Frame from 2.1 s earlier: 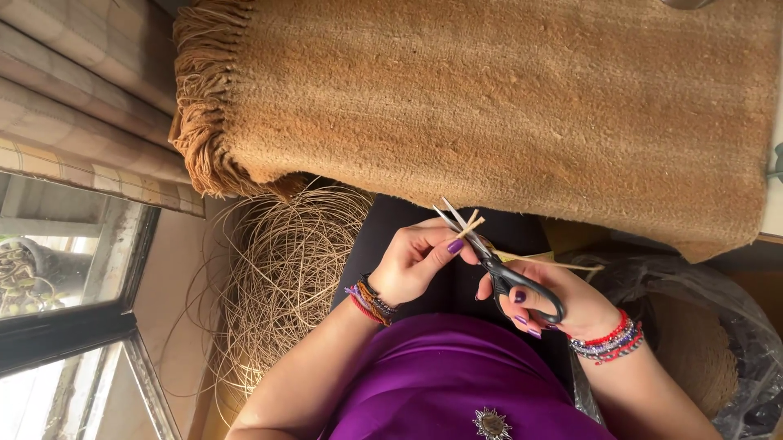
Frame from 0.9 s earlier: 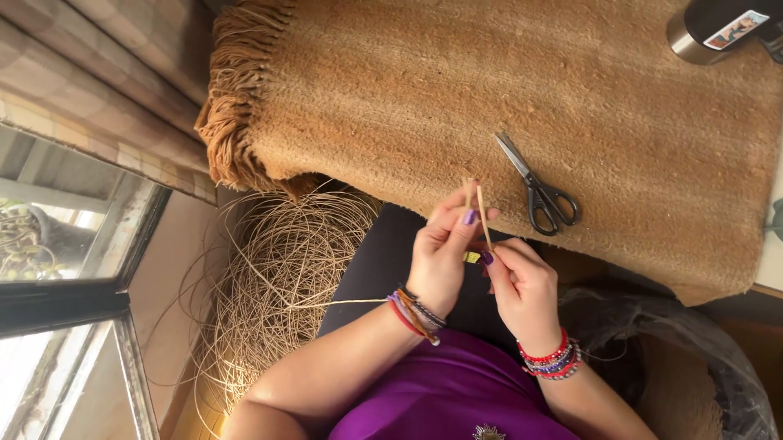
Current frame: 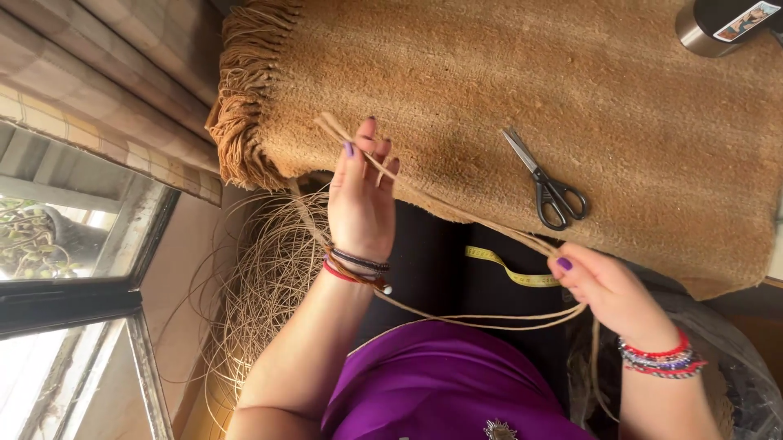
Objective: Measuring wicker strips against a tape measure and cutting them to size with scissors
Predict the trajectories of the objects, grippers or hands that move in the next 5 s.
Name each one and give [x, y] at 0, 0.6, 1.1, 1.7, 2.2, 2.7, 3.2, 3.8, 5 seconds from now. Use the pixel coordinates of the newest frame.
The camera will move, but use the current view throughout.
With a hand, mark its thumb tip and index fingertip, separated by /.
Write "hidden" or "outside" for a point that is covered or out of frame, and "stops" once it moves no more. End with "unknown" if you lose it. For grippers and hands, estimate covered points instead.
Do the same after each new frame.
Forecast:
bundle of wicker strips: [459, 211] [513, 242] [523, 261] [508, 239] [527, 233] [545, 267] [512, 255] [487, 226] [520, 273]
left hand: [354, 149]/[367, 127] [463, 243]/[485, 237] [522, 279]/[524, 227] [387, 224]/[388, 219] [403, 222]/[417, 215] [531, 270]/[519, 272] [449, 263]/[450, 220] [351, 206]/[356, 196] [493, 285]/[521, 264]
right hand: [561, 267]/[565, 285] [578, 261]/[562, 256] [567, 275]/[562, 270] [637, 276]/[633, 277] [652, 276]/[645, 277] [569, 274]/[570, 275] [597, 285]/[592, 276] [632, 273]/[620, 264] [529, 289]/[525, 280]

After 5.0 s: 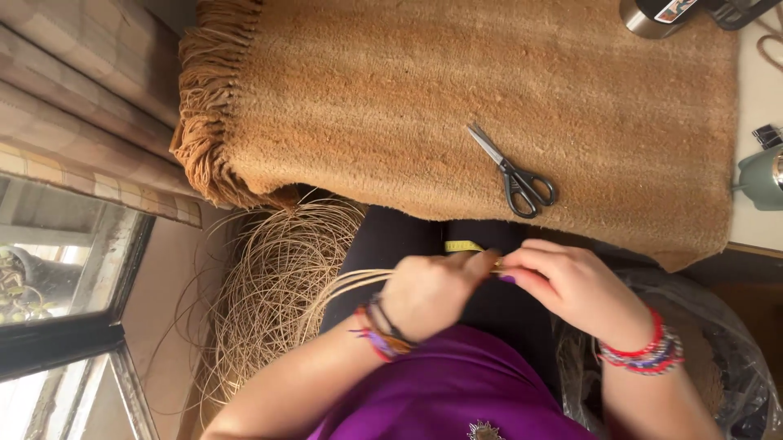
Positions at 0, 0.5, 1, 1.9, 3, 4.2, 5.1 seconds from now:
black-handled scissors: [510, 170] [510, 170] [509, 169] [502, 259] [518, 158] stops
bundle of wicker strips: [497, 265] [453, 245] [474, 240] [455, 238] [444, 223] [428, 206] [493, 234]
left hand: [471, 280]/[496, 256] [372, 248]/[378, 239] [465, 249]/[460, 261] [443, 248]/[446, 270] [442, 233]/[442, 261] [363, 131]/[385, 141] [428, 241]/[454, 223]
right hand: [506, 280]/[503, 271] [559, 263]/[548, 263] [535, 205]/[529, 177] [504, 292]/[479, 286] [522, 203]/[511, 185] [467, 243]/[462, 265] [539, 251]/[539, 250]

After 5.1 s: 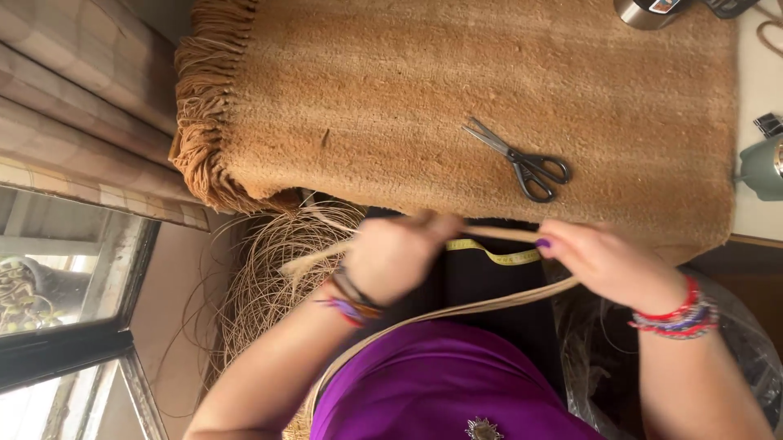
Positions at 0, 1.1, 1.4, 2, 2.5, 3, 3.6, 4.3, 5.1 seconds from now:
bundle of wicker strips: [495, 232] [482, 218] [516, 267] [498, 253] [503, 252] [522, 270] [490, 264] [395, 249] [450, 246]
left hand: [431, 240]/[456, 222] [341, 221]/[353, 214] [530, 276]/[503, 257] [460, 267]/[448, 226] [375, 237]/[385, 233] [532, 286]/[512, 269] [485, 292]/[486, 228] [498, 282]/[497, 232] [421, 267]/[416, 219]
right hand: [543, 248]/[543, 246] [625, 260]/[636, 272] [533, 272]/[546, 279] [574, 274]/[575, 272] [628, 300]/[620, 297] [535, 281]/[547, 285] [533, 282]/[536, 281] [497, 265]/[514, 267] [532, 270]/[540, 273]

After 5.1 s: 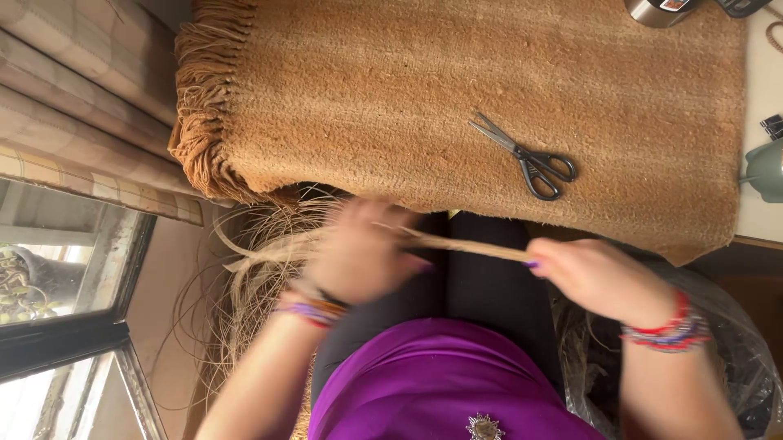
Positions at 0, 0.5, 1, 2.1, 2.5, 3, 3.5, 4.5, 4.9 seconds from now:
black-handled scissors: [524, 154] [525, 157] [541, 275] [552, 189] [553, 131] stops
bundle of wicker strips: [453, 244] [480, 235] [438, 214] [470, 226] [463, 209] [256, 311] hidden hidden hidden
yellow tape measure: [454, 214] [454, 214] [454, 214] [454, 214] [454, 214] [454, 214] [460, 236] [471, 281] [424, 266]
long single wicker strip: hidden hidden hidden [553, 278] [499, 223] [509, 227] [523, 236] [492, 261] [428, 272]
left hand: [423, 265]/[419, 216] [474, 243]/[473, 247] [429, 224]/[437, 235] [462, 239]/[459, 263] [456, 219]/[457, 246] [349, 240]/[333, 222] [472, 223]/[467, 218] [411, 263]/[421, 269] [410, 271]/[420, 270]
right hand: [535, 270]/[543, 273] [545, 192]/[549, 153] [535, 285]/[524, 259] [533, 225]/[555, 222] [505, 231]/[490, 231] [533, 251]/[526, 259] [538, 258]/[531, 267] [510, 274]/[507, 284] [442, 279]/[437, 291]

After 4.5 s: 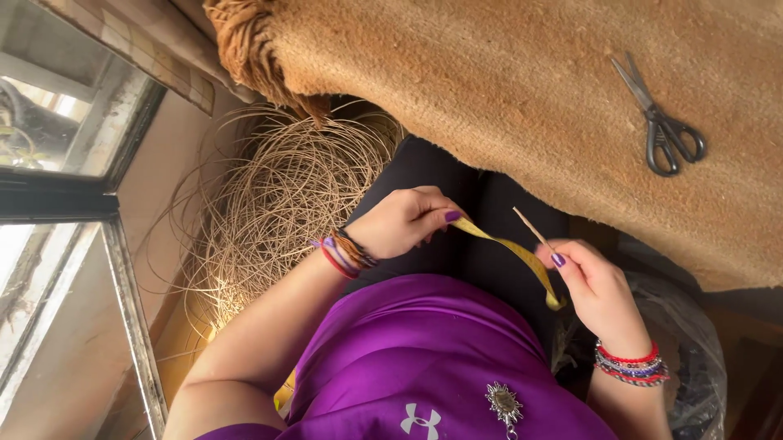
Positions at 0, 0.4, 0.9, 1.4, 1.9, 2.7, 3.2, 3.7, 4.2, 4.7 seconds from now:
yellow tape measure: [514, 248] [466, 220] [473, 211] [424, 188] [389, 187] [510, 212] [478, 226] [439, 233] [555, 279] [548, 277]
long single wicker strip: [536, 233] [471, 227] [476, 218] [426, 187] [393, 187] [511, 210] [479, 225] [439, 231] [557, 274] [551, 271]
left hand: [457, 213]/[464, 222] [453, 221]/[462, 222] [461, 198]/[466, 202] [297, 102]/[315, 101] [226, 103]/[231, 122] [427, 169]/[412, 182] [342, 165]/[328, 185] [575, 293]/[553, 289] [514, 258]/[493, 270] [496, 249]/[471, 260]
right hand: [554, 251]/[545, 260] [487, 239]/[476, 249] [488, 233]/[475, 235] [542, 267]/[527, 252] [549, 268]/[533, 279] [601, 263]/[587, 268] [628, 291]/[618, 307] [579, 294]/[576, 311] [629, 303]/[617, 310] [625, 309]/[614, 315]

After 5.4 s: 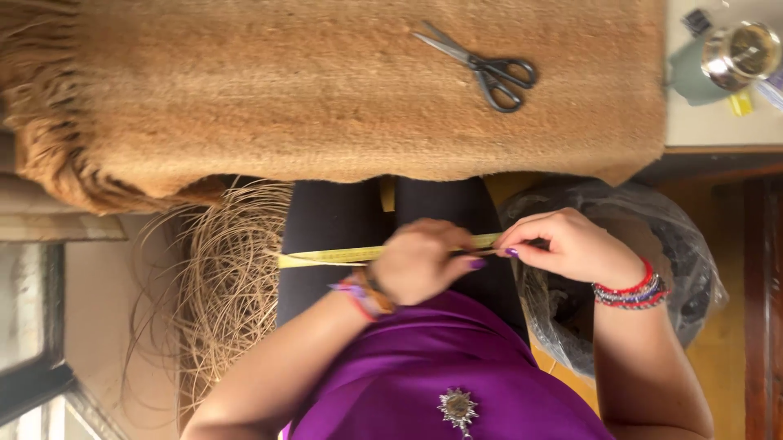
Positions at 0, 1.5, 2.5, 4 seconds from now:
yellow tape measure: [367, 254] [426, 244] stops
long single wicker strip: [365, 262] [432, 227] [413, 209] [353, 197]
left hand: [480, 260]/[476, 251] [315, 188]/[290, 167] [384, 223]/[385, 221] [319, 221]/[302, 179]
right hand: [511, 251]/[503, 257] [488, 225]/[474, 228] [449, 209]/[438, 211] [400, 195]/[392, 193]

